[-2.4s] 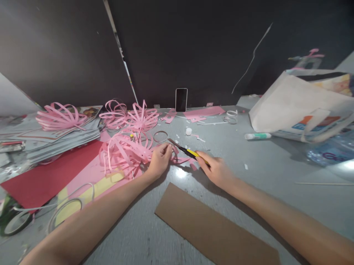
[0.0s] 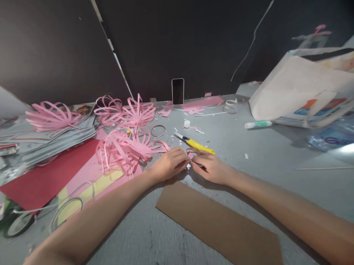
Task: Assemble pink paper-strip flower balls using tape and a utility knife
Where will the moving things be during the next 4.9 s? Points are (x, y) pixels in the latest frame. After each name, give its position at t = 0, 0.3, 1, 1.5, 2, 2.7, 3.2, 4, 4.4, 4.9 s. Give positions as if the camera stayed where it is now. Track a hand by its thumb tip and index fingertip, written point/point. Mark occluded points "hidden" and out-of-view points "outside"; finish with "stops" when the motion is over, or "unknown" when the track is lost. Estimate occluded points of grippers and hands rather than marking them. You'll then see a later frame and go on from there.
right hand: (191, 164)/(195, 170) (192, 164)/(197, 172) (193, 161)/(189, 161) (194, 163)/(194, 165) (195, 159)/(192, 156) (194, 160)/(188, 158) stops

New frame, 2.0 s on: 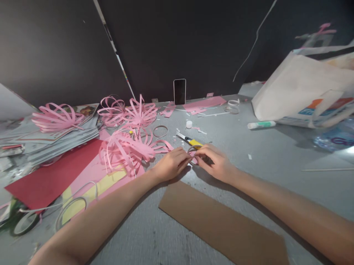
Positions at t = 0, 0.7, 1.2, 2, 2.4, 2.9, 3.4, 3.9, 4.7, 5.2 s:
right hand: (197, 159)/(195, 157) (196, 161)/(191, 159) (196, 161)/(191, 159) (197, 161)/(191, 159) (197, 161)/(191, 159) (197, 161)/(193, 159) (198, 160)/(196, 159) (196, 163)/(193, 162) (196, 160)/(195, 160) (205, 145)/(205, 148)

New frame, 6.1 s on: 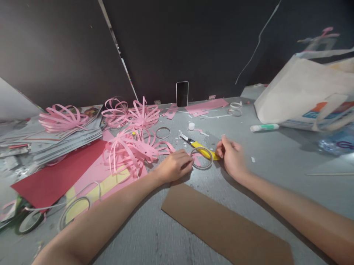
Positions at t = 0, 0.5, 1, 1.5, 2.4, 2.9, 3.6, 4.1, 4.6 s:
thin tape roll: (201, 158) (202, 158) (197, 160) (196, 173) stops
pink paper-strip flower ball: (131, 152) (131, 152) (131, 152) (137, 148) (138, 149) (137, 149) (134, 149) (133, 152) (139, 145)
left hand: (193, 164)/(192, 166) (193, 161)/(195, 159) (192, 157)/(194, 156) (156, 115)/(156, 120) (146, 110)/(144, 112) (144, 106)/(143, 113) (124, 109)/(123, 115) (111, 133)/(105, 135) (128, 137)/(122, 137)
right hand: (223, 135)/(219, 149) (219, 137)/(217, 151) (214, 140)/(215, 156) (160, 115)/(161, 119) (141, 109)/(148, 113) (140, 110)/(149, 115) (145, 104)/(153, 112) (146, 105)/(153, 112) (145, 124)/(150, 128)

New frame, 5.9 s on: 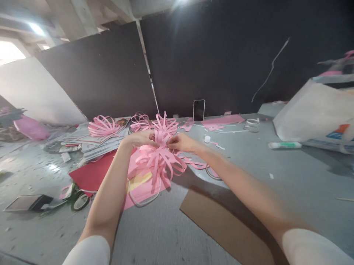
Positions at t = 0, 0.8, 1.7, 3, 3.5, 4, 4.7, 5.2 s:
left hand: (160, 148)/(155, 144) (162, 146)/(159, 141) (163, 145)/(158, 142) (159, 146)/(149, 141) (160, 145)/(153, 141) (160, 142)/(154, 142) (163, 139)/(154, 139) (165, 136)/(155, 138)
right hand: (167, 147)/(167, 150) (168, 148)/(171, 152) (167, 148)/(170, 152) (171, 145)/(171, 148) (172, 143)/(173, 146) (172, 143)/(173, 145) (170, 145)/(174, 150) (168, 143)/(168, 146)

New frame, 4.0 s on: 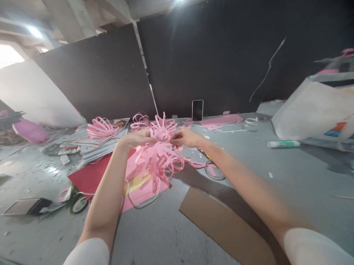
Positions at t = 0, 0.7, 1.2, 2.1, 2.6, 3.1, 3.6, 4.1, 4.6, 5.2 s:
left hand: (159, 143)/(153, 143) (162, 140)/(152, 140) (164, 137)/(153, 139) (164, 142)/(158, 144) (165, 144)/(161, 145) (164, 142)/(160, 144) (161, 138)/(151, 138) (162, 140)/(157, 141) stops
right hand: (170, 144)/(171, 146) (169, 145)/(173, 150) (166, 144)/(166, 147) (167, 147)/(165, 148) (167, 147)/(163, 148) (166, 149)/(164, 149) (165, 143)/(165, 146) (163, 141)/(165, 144) (163, 142)/(167, 146) (164, 142)/(168, 147)

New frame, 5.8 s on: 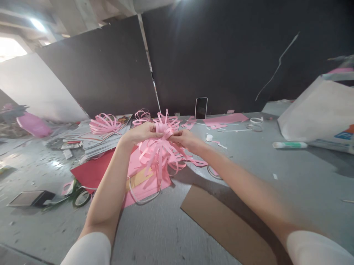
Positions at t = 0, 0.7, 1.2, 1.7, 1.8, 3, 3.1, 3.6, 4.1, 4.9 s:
thin tape roll: (215, 172) (215, 172) (215, 172) (215, 172) (215, 172) (215, 172) (215, 172) (215, 172) (215, 172) (234, 174)
pink paper-strip flower ball: (162, 147) (162, 148) (162, 148) (163, 148) (163, 148) (166, 147) (166, 147) (166, 148) (164, 149) (154, 155)
left hand: (166, 137)/(161, 138) (165, 138)/(162, 138) (164, 139)/(160, 139) (164, 137)/(160, 138) (164, 136)/(159, 137) (172, 137)/(163, 135) (173, 136)/(165, 135) (169, 128)/(164, 134) (163, 130)/(159, 137) (226, 192)/(233, 188)
right hand: (166, 139)/(170, 143) (169, 137)/(171, 142) (171, 134)/(176, 139) (185, 117)/(182, 120) (184, 117)/(181, 121) (164, 136)/(174, 137) (165, 136)/(175, 138) (168, 135)/(179, 138) (171, 142)/(180, 142) (225, 157)/(221, 159)

